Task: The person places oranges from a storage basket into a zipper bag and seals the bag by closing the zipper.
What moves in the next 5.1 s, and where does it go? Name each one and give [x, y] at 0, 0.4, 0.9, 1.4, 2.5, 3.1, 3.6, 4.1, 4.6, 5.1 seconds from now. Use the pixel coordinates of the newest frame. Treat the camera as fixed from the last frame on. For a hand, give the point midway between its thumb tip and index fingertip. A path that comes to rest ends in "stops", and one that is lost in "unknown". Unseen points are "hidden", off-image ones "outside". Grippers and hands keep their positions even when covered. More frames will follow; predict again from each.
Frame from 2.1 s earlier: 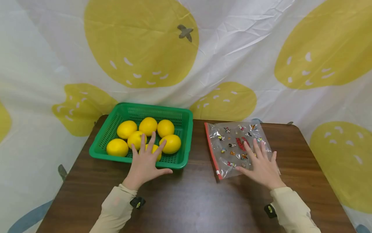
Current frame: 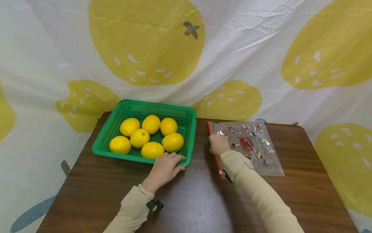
clear zipper bag with cartoon print and red zipper: [245, 146] [246, 146] [250, 141] [243, 142] [234, 151] [231, 148] [232, 148] [232, 151] [231, 154] [229, 156]
left hand: [187, 161] [188, 161] [188, 161] [188, 161] [187, 161] [188, 158] [200, 123] stops
right hand: [213, 144] [213, 143] [219, 133] [228, 118] [230, 116] [238, 118] [240, 119] [242, 122] [217, 119] [203, 124]

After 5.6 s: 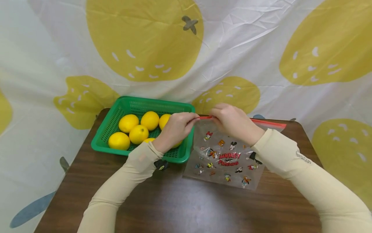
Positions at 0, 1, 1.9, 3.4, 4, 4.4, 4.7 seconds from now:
clear zipper bag with cartoon print and red zipper: [227, 153] [227, 145] [223, 134] [228, 141] [226, 138] [227, 142] [224, 139]
left hand: [201, 119] [194, 117] [202, 130] [210, 135] [221, 113] [216, 115] [206, 116]
right hand: [212, 118] [265, 114] [255, 95] [231, 109] [226, 113] [228, 117] [236, 119]

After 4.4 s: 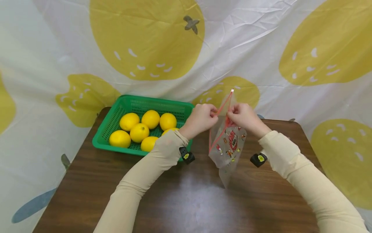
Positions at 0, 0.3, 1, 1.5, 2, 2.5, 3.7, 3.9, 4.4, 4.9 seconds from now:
clear zipper bag with cartoon print and red zipper: [227, 141] [224, 138] [227, 142] [227, 140] [222, 142] [218, 141] [228, 147] [229, 147] stops
left hand: [216, 114] [206, 115] [210, 125] [207, 127] [203, 130] [200, 130] [163, 140] [163, 142] stops
right hand: [228, 116] [235, 118] [238, 130] [245, 124] [231, 125] [226, 124] [223, 129] [222, 128] [221, 131] [220, 132]

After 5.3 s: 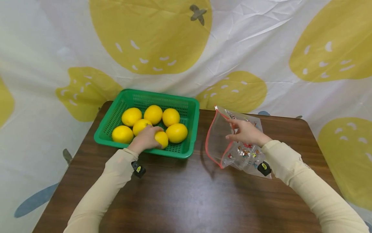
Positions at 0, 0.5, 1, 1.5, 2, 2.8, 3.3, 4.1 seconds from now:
yellow citrus fruit: [159, 140] [165, 132] [189, 133] [208, 136] [214, 138] [217, 145] [241, 144] [241, 144]
left hand: [167, 137] [173, 130] [195, 130] [213, 132] [219, 134] [219, 140] [214, 136] [185, 124]
right hand: [226, 127] [225, 127] [225, 127] [226, 127] [226, 127] [226, 125] [230, 121] [232, 121]

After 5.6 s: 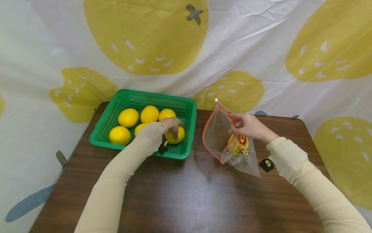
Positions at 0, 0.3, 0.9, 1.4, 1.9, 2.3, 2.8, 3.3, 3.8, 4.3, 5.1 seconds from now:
yellow citrus fruit: [174, 135] [175, 135] [175, 131] [176, 126] [185, 128] [202, 129] [218, 139] [215, 142] [220, 147] stops
left hand: [184, 131] [184, 132] [184, 127] [183, 123] [190, 124] [205, 125] [220, 133] [219, 137] [220, 135] [207, 129] [171, 121]

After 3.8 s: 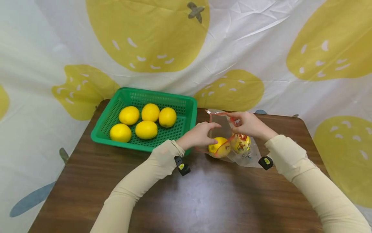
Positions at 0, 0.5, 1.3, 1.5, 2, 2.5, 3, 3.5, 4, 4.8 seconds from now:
yellow citrus fruit: [146, 130] [146, 130] [146, 130] [146, 130] [146, 130] [148, 131] [149, 131] [150, 132] [152, 132] [154, 133]
left hand: [220, 134] [207, 127] [172, 119] [166, 119] [162, 121] [162, 125] [158, 127] [159, 129] [159, 130] [163, 129]

